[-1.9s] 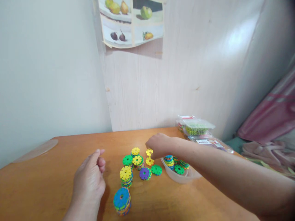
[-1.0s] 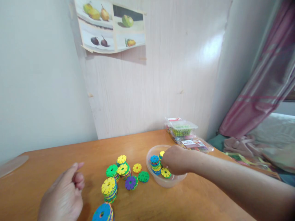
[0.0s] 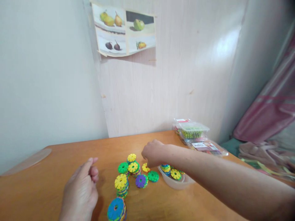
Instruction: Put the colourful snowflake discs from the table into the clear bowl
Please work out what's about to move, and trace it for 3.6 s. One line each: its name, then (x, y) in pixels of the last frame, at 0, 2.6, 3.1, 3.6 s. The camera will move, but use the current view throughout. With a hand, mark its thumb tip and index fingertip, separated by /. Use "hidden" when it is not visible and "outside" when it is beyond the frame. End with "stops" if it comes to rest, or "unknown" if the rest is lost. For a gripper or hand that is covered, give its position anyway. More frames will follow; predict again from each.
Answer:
right hand: (150, 166)/(148, 160) (158, 157)/(157, 155) (149, 176)/(148, 167) (147, 178)/(147, 167)

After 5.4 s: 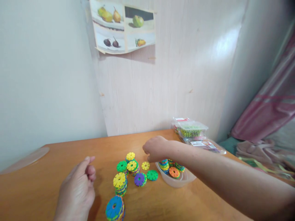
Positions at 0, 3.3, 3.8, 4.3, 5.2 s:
right hand: (150, 160)/(149, 154) (180, 164)/(178, 166) (201, 153)/(201, 159) (197, 154)/(198, 161) (189, 158)/(193, 166)

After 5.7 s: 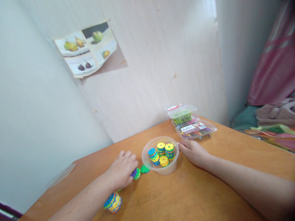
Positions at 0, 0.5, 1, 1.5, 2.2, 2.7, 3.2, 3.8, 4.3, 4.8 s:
purple snowflake disc: (134, 173) (138, 146) (161, 155) (164, 160) (164, 160) (164, 160) (164, 160) hidden hidden hidden
green snowflake disc: hidden (136, 172) (136, 172) (136, 172) (136, 172) (133, 161) (159, 153) (164, 159) stops
green snowflake disc: hidden hidden hidden hidden hidden (136, 172) (136, 172) (136, 172) (136, 172) (132, 162)
left hand: (132, 175)/(134, 172) (137, 150)/(138, 145) (162, 159)/(162, 154) (156, 155)/(158, 154) (131, 177)/(137, 172) (130, 165)/(131, 162) (158, 158)/(158, 153) (141, 155)/(141, 158) (132, 178)/(136, 173) (130, 167)/(131, 163)

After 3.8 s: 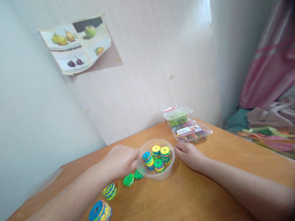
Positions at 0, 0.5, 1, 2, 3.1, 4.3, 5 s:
green snowflake disc: (129, 179) (129, 179) (124, 169) (159, 165) stops
left hand: (134, 160)/(134, 163) (124, 187)/(128, 179) (122, 174)/(124, 169) (155, 167)/(161, 167) (150, 165)/(155, 167) (126, 173)/(130, 172) (136, 182)/(135, 178)

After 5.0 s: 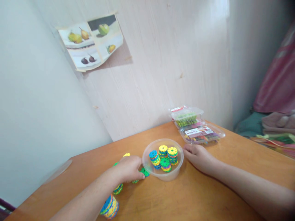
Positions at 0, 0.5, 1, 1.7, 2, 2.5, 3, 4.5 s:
green snowflake disc: (145, 173) (135, 151) (160, 159) (165, 162) (165, 162) (165, 162) (165, 162) hidden
green snowflake disc: hidden (146, 173) (146, 173) (146, 173) (146, 173) (146, 173) (135, 153) (164, 161)
left hand: (143, 179)/(141, 175) (134, 156)/(134, 148) (160, 162)/(162, 156) (142, 176)/(144, 172) (145, 177)/(143, 173) (146, 178)/(145, 174) (134, 158)/(134, 152) (144, 179)/(143, 176)

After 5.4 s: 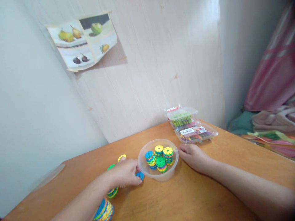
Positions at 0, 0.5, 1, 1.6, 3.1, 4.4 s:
blue snowflake disc: (140, 176) (138, 156) (160, 161) (161, 162) hidden hidden
green snowflake disc: (131, 179) (131, 179) (131, 179) (131, 179) (160, 160) (161, 162)
left hand: (138, 182)/(137, 180) (139, 159)/(138, 154) (157, 161)/(155, 154) (125, 184)/(134, 178) (157, 161)/(158, 153) (128, 183)/(131, 179)

